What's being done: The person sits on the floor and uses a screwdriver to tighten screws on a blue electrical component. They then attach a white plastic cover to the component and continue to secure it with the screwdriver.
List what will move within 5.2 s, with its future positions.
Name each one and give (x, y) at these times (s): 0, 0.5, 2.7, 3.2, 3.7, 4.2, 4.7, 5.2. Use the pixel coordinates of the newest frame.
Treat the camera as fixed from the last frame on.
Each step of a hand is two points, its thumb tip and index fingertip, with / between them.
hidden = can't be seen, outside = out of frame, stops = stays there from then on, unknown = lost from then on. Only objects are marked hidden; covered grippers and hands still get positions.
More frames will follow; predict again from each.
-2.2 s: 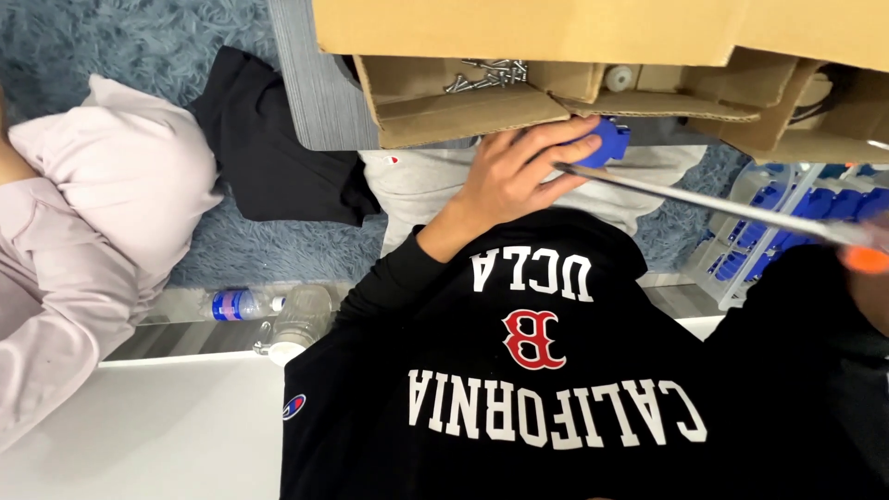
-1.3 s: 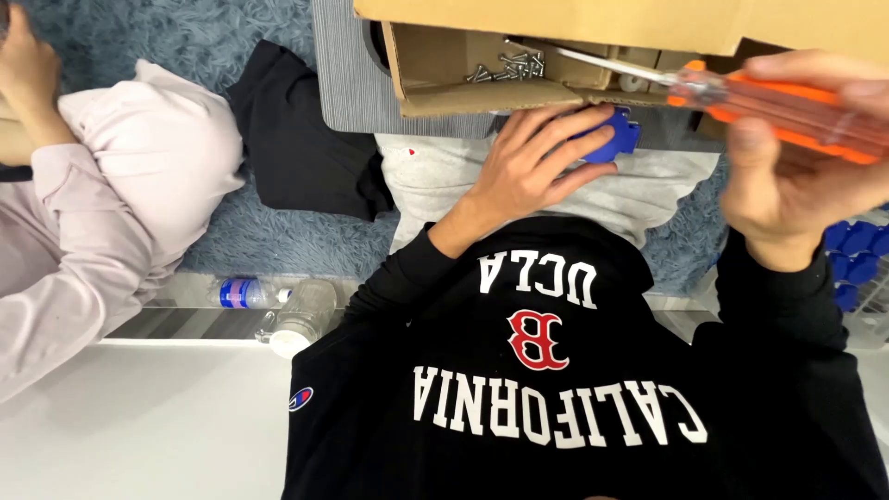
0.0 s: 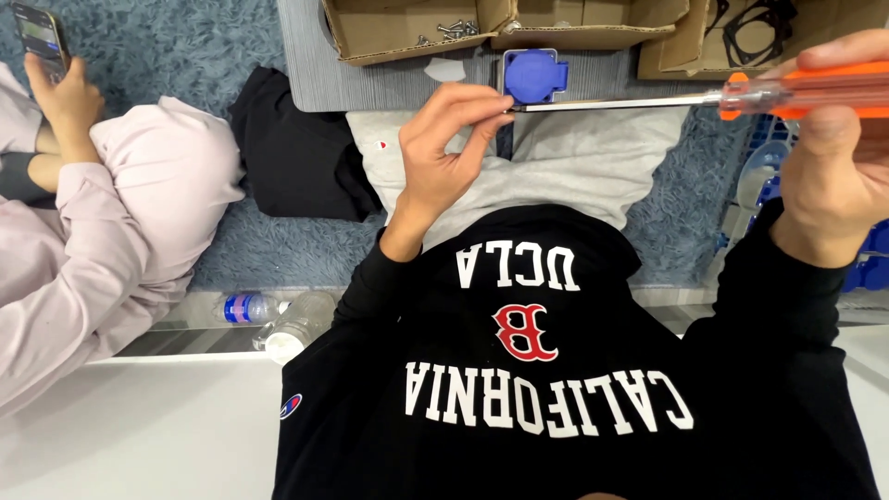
orange-handled screwdriver: (750, 97) (726, 69) (626, 77) (633, 81) (622, 74) (665, 64) (655, 37) (656, 40)
blue electrical socket with white base: (532, 76) (534, 78) (529, 79) (534, 79) (534, 77) (546, 70) (542, 46) (547, 51)
small silver screw: (511, 107) (553, 102) hidden hidden hidden hidden hidden hidden
left hand: (505, 111)/(508, 103) (558, 122)/(544, 65) (540, 106)/(532, 77) (542, 107)/(537, 76) (542, 104)/(537, 75) (559, 98)/(553, 65) (559, 77)/(555, 44) (563, 82)/(559, 49)
right hand: (821, 115)/(800, 56) (761, 72)/(762, 24) (574, 90)/(632, 5) (667, 78)/(627, 12) (566, 138)/(620, 5) (603, 78)/outside (660, 72)/outside (682, 81)/outside

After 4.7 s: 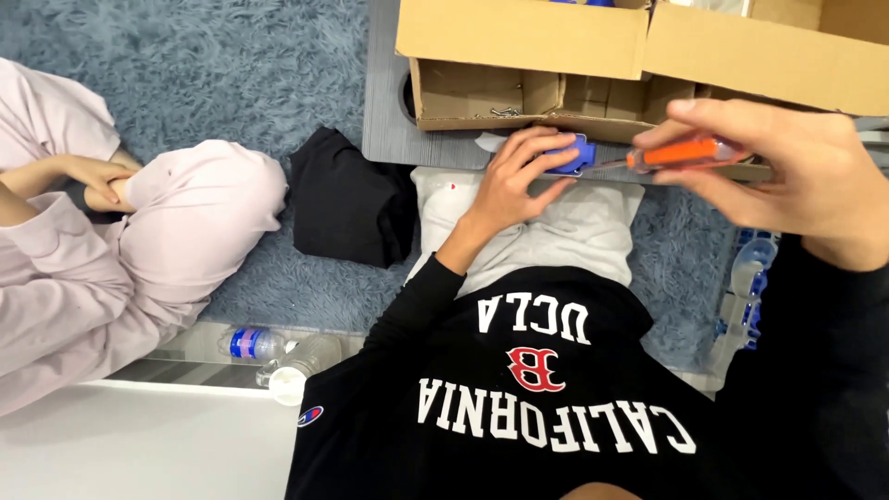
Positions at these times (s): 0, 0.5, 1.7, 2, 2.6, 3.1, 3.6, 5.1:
orange-handled screwdriver: (660, 157) (661, 159) (660, 134) (589, 113) (706, 144) (715, 162) (706, 152) (540, 128)
blue electrical socket with white base: (567, 154) (570, 158) (572, 164) (567, 164) (563, 160) (563, 160) (563, 160) (553, 171)
small silver screw: hidden hidden hidden hidden (522, 118) (516, 148) (507, 149) hidden
left hand: (576, 178)/(575, 154) (578, 182)/(579, 158) (565, 189)/(578, 163) (569, 190)/(569, 159) (509, 146)/(497, 117) (509, 156)/(506, 147) (503, 156)/(502, 145) (565, 154)/(539, 104)
right hand: (663, 181)/(671, 107) (680, 188)/(670, 123) (655, 155)/(692, 112) (573, 123)/(592, 96) (762, 148)/(813, 115) (809, 168)/(760, 140) (774, 150)/(815, 115) (540, 188)/(558, 165)

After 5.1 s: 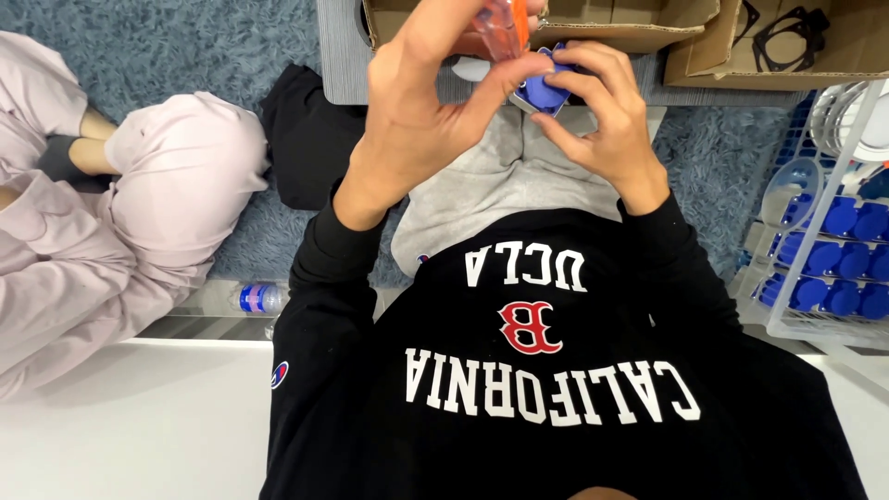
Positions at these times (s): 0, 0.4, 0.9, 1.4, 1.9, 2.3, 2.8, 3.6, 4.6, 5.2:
orange-handled screwdriver: (503, 28) (517, 29) (531, 41) (526, 33) outside (524, 11) (536, 23) (530, 30) (541, 15) (541, 32)
left hand: (543, 61)/outside (553, 62)/outside (546, 48)/(565, 14) outside (543, 8)/outside (554, 18)/outside (530, 13)/outside (526, 7)/outside (540, 9)/outside (560, 45)/outside

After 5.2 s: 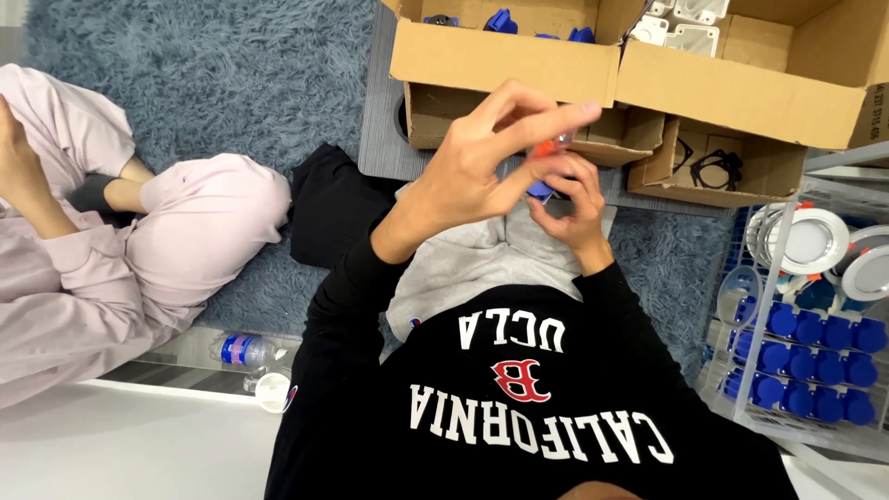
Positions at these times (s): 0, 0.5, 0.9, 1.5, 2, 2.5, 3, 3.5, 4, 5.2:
orange-handled screwdriver: (550, 146) (547, 143) (534, 150) (429, 112) (461, 116) (441, 114) (409, 145) (403, 141) (400, 141) (424, 162)
small silver screw: hidden hidden hidden hidden hidden hidden (529, 146) (528, 135) (541, 136) (533, 171)
left hand: (562, 156)/(587, 111) (544, 143)/(581, 112) (541, 166)/(560, 108) (450, 114)/(393, 86) (481, 126)/(448, 94) (462, 115)/(402, 86) (432, 150)/(326, 127) (418, 145)/(309, 124) (408, 142)/(289, 123) (450, 174)/(348, 134)
right hand: (529, 193)/(546, 177) (529, 196)/(545, 178) (529, 199)/(545, 181) (527, 209)/(544, 189) (526, 209)/(542, 190) (525, 204)/(541, 184) (530, 157)/(538, 132) (530, 137)/(531, 125) (546, 143)/(554, 132) (552, 212)/(528, 185)

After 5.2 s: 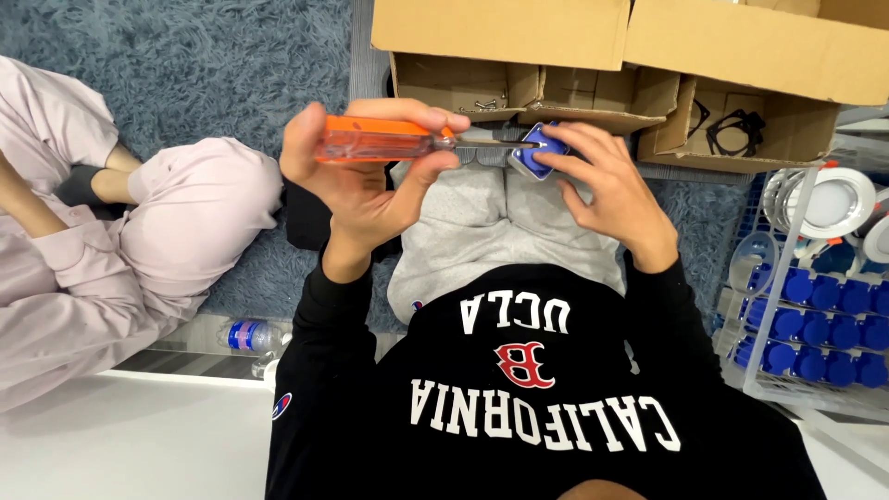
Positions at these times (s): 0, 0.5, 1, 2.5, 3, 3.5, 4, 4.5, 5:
orange-handled screwdriver: (417, 140) (459, 145) (491, 144) (530, 129) (523, 121) (529, 117) (527, 113) (531, 117) (527, 121)
left hand: (449, 150)/(324, 114) (492, 160)/(408, 112) (520, 159)/(492, 102) (527, 118)/(569, 93) (545, 131)/(562, 91) (516, 101)/(567, 75) (545, 125)/(568, 78) (528, 114)/(571, 72) (539, 134)/(568, 90)
right hand: (562, 181)/(535, 153) (538, 166)/(550, 136) (535, 167)/(551, 141) (535, 162)/(550, 134) stops

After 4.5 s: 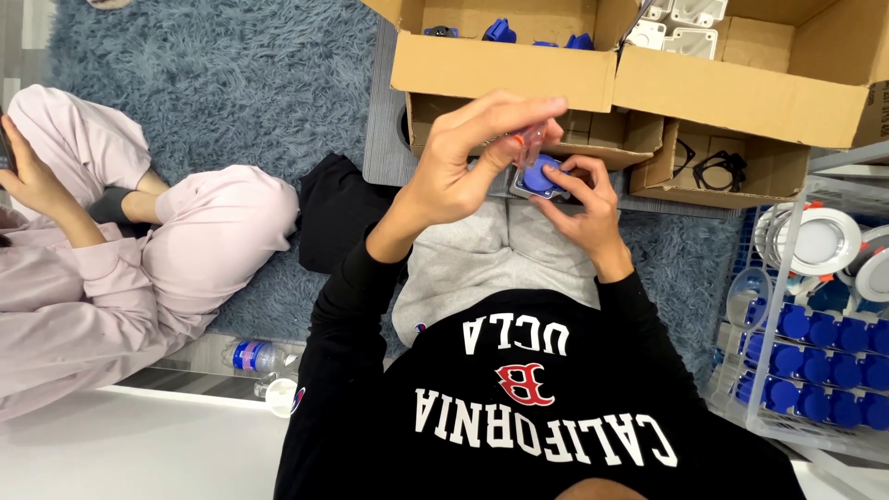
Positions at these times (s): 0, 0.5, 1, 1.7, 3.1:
orange-handled screwdriver: (525, 146) (522, 149) (527, 140) (526, 152) (592, 196)
left hand: (522, 143)/(558, 110) (532, 160)/(556, 125) (523, 146)/(555, 103) (524, 148)/(561, 123) (594, 217)/(608, 152)
right hand: (535, 195)/(548, 169) (535, 194)/(548, 168) (534, 194)/(548, 168) (534, 193)/(546, 165) (608, 229)/(618, 224)

